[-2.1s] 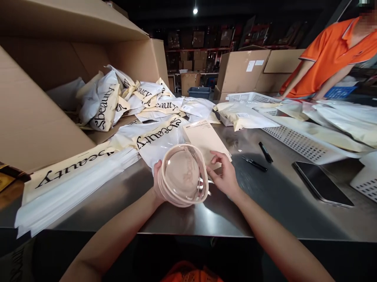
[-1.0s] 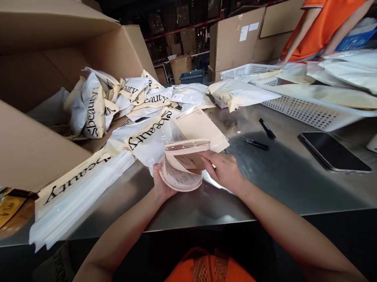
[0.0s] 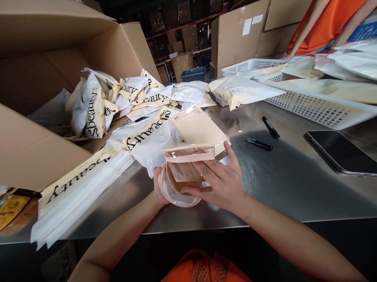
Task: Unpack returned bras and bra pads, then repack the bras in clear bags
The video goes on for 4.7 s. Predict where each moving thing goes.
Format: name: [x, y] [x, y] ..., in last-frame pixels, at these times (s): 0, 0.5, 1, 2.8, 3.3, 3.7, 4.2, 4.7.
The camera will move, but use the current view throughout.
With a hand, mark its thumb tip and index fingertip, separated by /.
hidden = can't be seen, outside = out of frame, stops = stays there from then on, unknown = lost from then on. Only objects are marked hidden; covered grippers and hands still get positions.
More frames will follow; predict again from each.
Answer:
clear plastic case with pink rim: [183, 175] [187, 170] [188, 168] [189, 171] [186, 164] [176, 160] [188, 166] [164, 157]
nude silicone adhesive bra: [186, 174] [190, 164] [194, 161] [193, 164] [186, 161] [176, 159] [189, 161] [289, 127]
left hand: [160, 163]/[177, 158] [161, 158]/[189, 158] [161, 158]/[187, 158] [165, 163]/[192, 164] [168, 173]/[178, 159] [155, 173]/[155, 147] [172, 179]/[176, 153] [144, 149]/[166, 144]
right hand: [185, 183]/[188, 162] [188, 174]/[197, 149] [188, 173]/[199, 145] [188, 177]/[197, 146] [186, 178]/[188, 148] [186, 168]/[180, 159] [185, 166]/[180, 154] [253, 145]/[297, 116]

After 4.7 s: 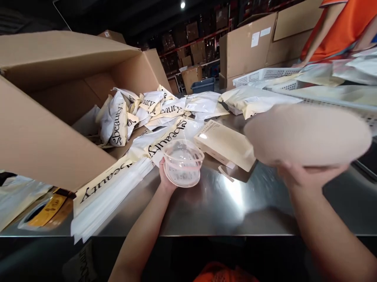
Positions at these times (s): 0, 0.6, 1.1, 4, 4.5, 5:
clear plastic case with pink rim: [183, 164] [210, 188] [211, 185] stops
nude silicone adhesive bra: [306, 136] [204, 159] [199, 170] [209, 163] stops
small white and cream sachet: hidden hidden [199, 164] [243, 145] [261, 138] [277, 145]
left hand: [165, 156]/[183, 152] [198, 178]/[182, 147] [170, 161]/[186, 154] unknown
right hand: [272, 152]/[314, 126] [209, 175]/[211, 155] [219, 163]/[224, 144] [248, 140]/[235, 138] [252, 140]/[249, 138] [263, 143]/[267, 141]

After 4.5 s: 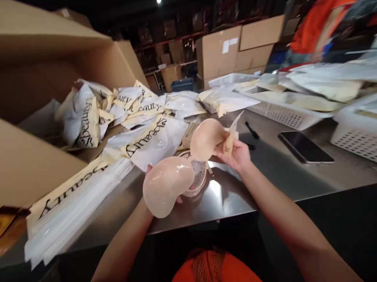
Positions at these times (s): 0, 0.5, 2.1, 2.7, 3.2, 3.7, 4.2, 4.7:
nude silicone adhesive bra: [190, 159] [189, 159] [166, 156] [164, 158] [166, 157] [169, 156] [162, 153] [155, 156]
small white and cream sachet: [232, 134] [243, 139] [219, 152] [215, 153] [202, 163] [201, 155] [198, 161] [194, 178]
left hand: [148, 168]/[186, 185] [151, 164]/[187, 170] [122, 158]/[156, 149] [123, 164]/[160, 157] unknown
right hand: [225, 136]/[223, 134] [234, 138]/[237, 136] [214, 153]/[215, 150] [213, 151]/[214, 151] [211, 154]/[207, 151] [205, 154]/[203, 156] [202, 157]/[201, 154] [195, 172]/[192, 169]

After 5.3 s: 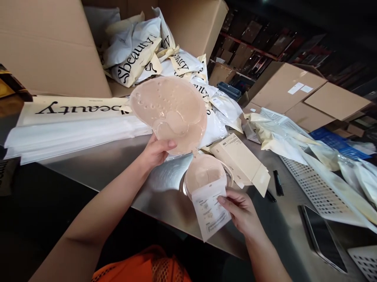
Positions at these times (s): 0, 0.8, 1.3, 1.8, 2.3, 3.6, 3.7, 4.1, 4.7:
nude silicone adhesive bra: [194, 151] [194, 153] [194, 153] [199, 149] outside hidden hidden hidden hidden
small white and cream sachet: [211, 208] [209, 212] [209, 213] [220, 196] hidden hidden hidden hidden hidden
left hand: [179, 141]/[181, 116] [176, 137]/[182, 117] [175, 136]/[177, 111] [179, 143]/[178, 123] [302, 252]/[278, 204] unknown
right hand: [218, 199]/[213, 196] [217, 202]/[212, 199] [217, 202]/[212, 201] [229, 192]/[225, 188] unknown

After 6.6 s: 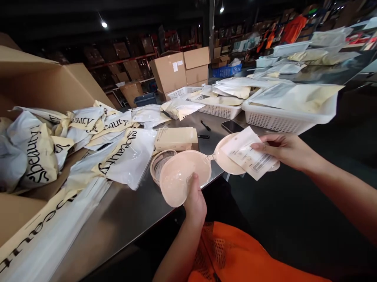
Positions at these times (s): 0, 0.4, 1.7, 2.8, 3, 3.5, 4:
nude silicone adhesive bra: [211, 157] [206, 160] [202, 162] [162, 194] stops
small white and cream sachet: [250, 153] [244, 154] [238, 164] [185, 166] [167, 169] [167, 158] [180, 159]
left hand: [193, 173]/[186, 167] [188, 175]/[179, 168] [186, 178]/[179, 173] [143, 210]/[134, 213] [145, 210]/[136, 212] [143, 213]/[135, 213] [143, 212]/[133, 214]
right hand: [251, 148]/[250, 147] [244, 149]/[244, 147] [238, 157]/[240, 159] [183, 163]/[185, 163] [165, 163]/[166, 164] [167, 156]/[168, 155] [183, 155]/[183, 151]

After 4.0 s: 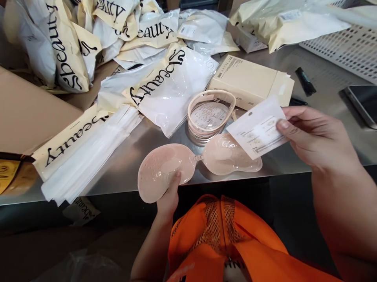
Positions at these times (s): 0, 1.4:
small white and cream sachet: [259, 128] [285, 133]
right hand: [278, 125]/[274, 116] [294, 135]/[297, 125]

